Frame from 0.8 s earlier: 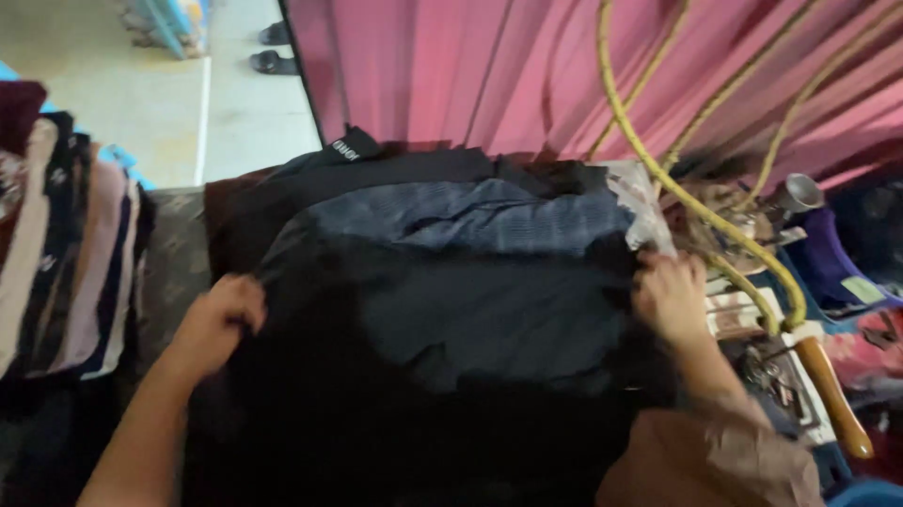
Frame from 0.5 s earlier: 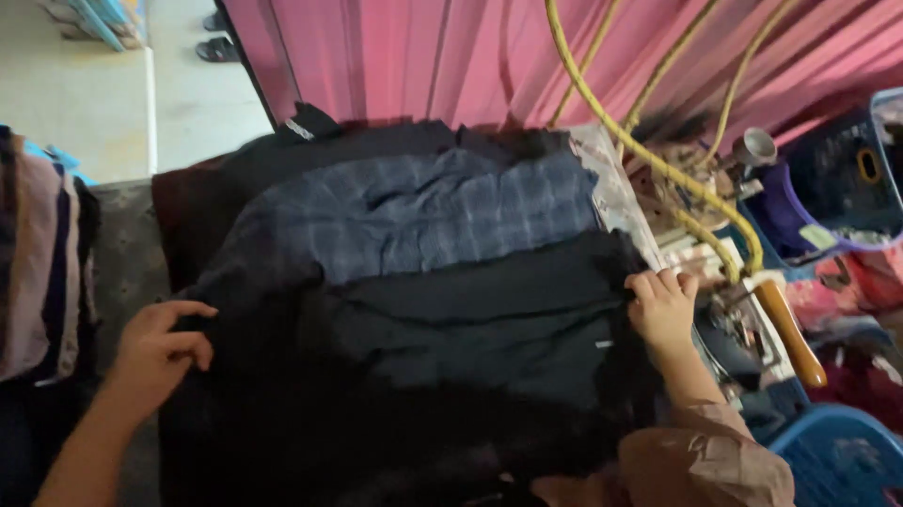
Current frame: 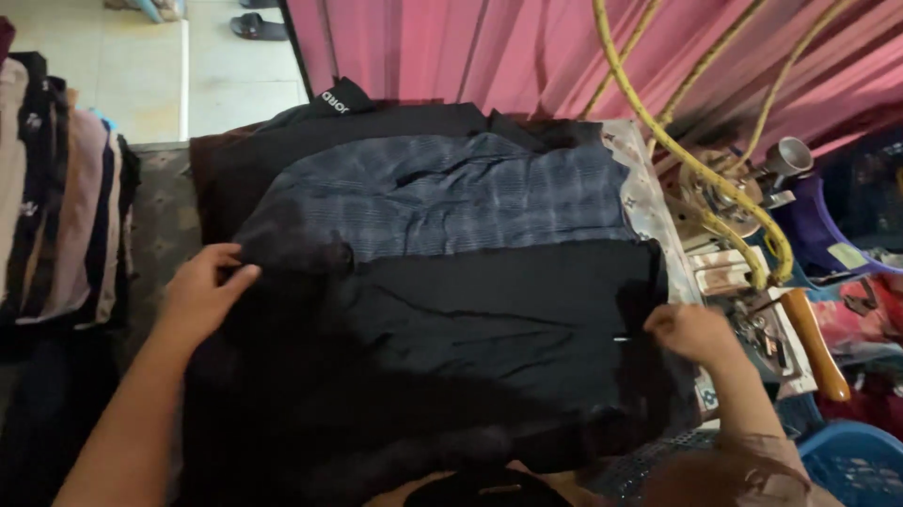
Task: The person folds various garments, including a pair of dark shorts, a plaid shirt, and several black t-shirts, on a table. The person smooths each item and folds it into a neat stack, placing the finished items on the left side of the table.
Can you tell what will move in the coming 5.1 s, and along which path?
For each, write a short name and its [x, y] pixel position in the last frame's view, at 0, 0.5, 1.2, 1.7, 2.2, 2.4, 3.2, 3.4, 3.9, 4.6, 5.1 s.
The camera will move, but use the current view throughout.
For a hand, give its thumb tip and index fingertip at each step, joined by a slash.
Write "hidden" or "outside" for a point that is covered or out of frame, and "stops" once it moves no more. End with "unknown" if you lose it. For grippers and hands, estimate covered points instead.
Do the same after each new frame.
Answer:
black t-shirt with purple lettering: [444, 345] [443, 346] [444, 341] [427, 342] [425, 352] [363, 368] [351, 361] [359, 349] [345, 288] [392, 317] [419, 352]
left hand: [247, 263]/[241, 244] [339, 316]/[315, 273] [405, 357]/[411, 316] [466, 366]/[479, 327] [498, 342]/[494, 309] [439, 337]/[434, 309] [308, 300]/[272, 287] [318, 264]/[297, 256] [297, 249]/[299, 237] [290, 228]/[302, 240] [356, 375]/[332, 366]
right hand: [654, 327]/[648, 324] [619, 287]/[626, 248] [644, 303]/[652, 278] [583, 316]/[606, 279] [569, 342]/[592, 329] [424, 409]/[427, 366] [321, 457]/[290, 420] [309, 443]/[280, 417] unknown

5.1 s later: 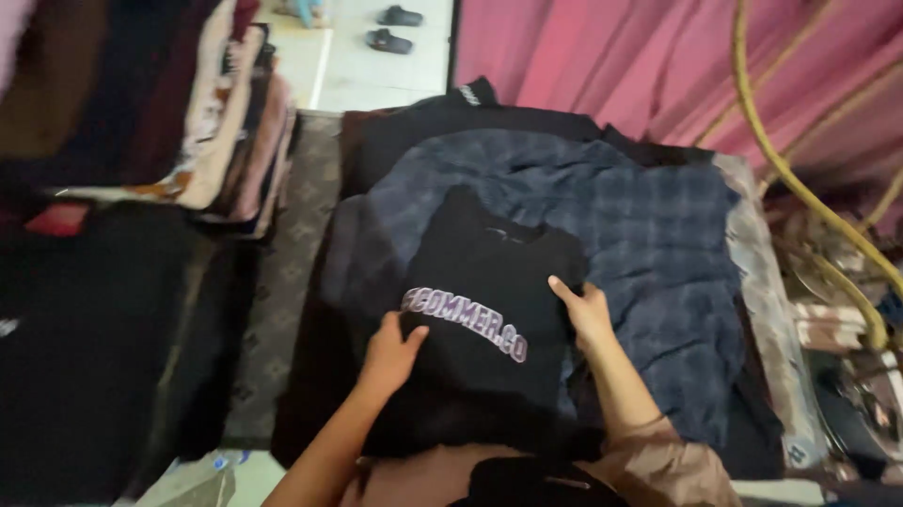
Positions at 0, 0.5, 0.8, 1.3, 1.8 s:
black t-shirt with purple lettering: [483, 324] [328, 361] outside [84, 347] [76, 358]
left hand: [423, 328]/[403, 316] [157, 411]/[162, 390] outside outside [118, 303]/[87, 254]
right hand: [554, 280]/[559, 283] [413, 239]/[389, 221] [92, 204]/[72, 190] [184, 265]/[173, 258] [348, 374]/[339, 362]

